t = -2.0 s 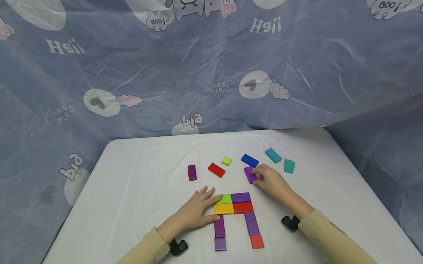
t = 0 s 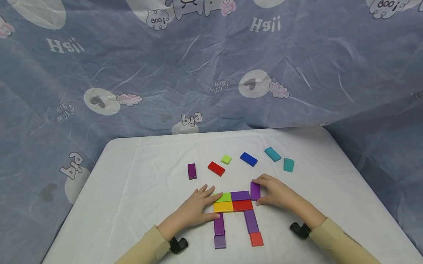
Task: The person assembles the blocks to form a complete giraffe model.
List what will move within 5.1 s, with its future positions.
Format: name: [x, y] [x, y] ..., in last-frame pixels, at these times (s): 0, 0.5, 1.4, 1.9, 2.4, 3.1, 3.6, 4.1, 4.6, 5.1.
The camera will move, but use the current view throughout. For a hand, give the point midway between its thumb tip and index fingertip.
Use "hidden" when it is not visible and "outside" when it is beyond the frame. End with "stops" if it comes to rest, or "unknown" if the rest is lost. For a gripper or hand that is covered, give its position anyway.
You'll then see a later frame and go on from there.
dark blue rectangular block: [249, 159] [249, 159] [249, 159] [248, 159] [246, 161] [249, 165] [251, 173] stops
right hand: [259, 193] [257, 194] [256, 185] [255, 159] [252, 160] [253, 164] [255, 172] stops

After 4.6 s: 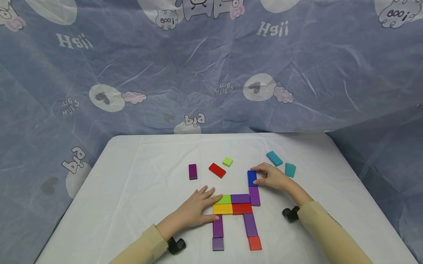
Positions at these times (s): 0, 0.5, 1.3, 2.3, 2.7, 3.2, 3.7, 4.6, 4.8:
red rectangular block: [217, 170] [217, 170] [217, 170] [217, 169] [237, 154] [252, 159] [252, 162] stops
right hand: [257, 176] [256, 175] [228, 166] [224, 171] [244, 158] [259, 162] stops

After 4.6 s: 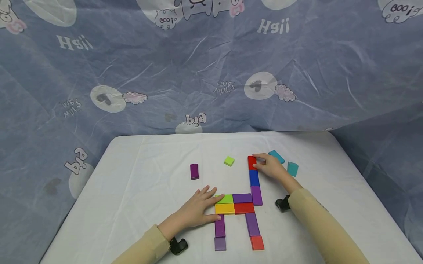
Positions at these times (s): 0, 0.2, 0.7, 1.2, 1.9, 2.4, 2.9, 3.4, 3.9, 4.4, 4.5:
teal rectangular block: [277, 156] [277, 156] [277, 156] [274, 154] [263, 146] [261, 150] [258, 150] [252, 149] stops
right hand: [258, 160] [259, 160] [262, 157] [278, 152] [269, 147] [266, 150] [266, 151] [260, 150] [258, 152] stops

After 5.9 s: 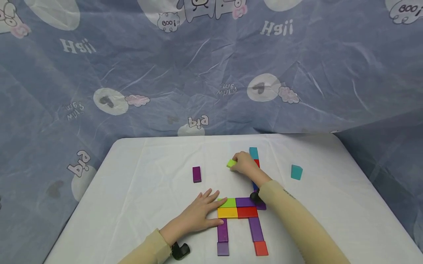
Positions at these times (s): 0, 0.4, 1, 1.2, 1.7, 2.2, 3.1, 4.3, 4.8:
small lime green square block: [231, 164] [237, 152] [264, 149] [264, 149] [262, 148] [255, 144] stops
teal triangular block: [296, 172] [296, 172] [296, 172] [296, 172] [296, 172] [296, 172] [296, 172] [295, 170] [274, 152]
right hand: [237, 165] [243, 153] [271, 150] [270, 150] [266, 149] [261, 147] [262, 146] [301, 170] [280, 149]

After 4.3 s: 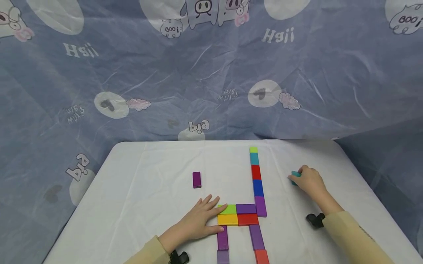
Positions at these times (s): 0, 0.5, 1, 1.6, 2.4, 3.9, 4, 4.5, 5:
teal triangular block: [295, 175] [275, 157] [265, 154] [266, 151] stops
right hand: [301, 176] [281, 154] [274, 149] [276, 150] [273, 149] [270, 158] [267, 162] [261, 177] [261, 178]

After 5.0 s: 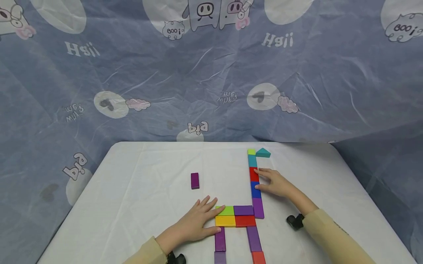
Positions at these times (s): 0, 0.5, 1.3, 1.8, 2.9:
dark purple rectangular block: [195, 180] [195, 180] [194, 180] [194, 178] [205, 210]

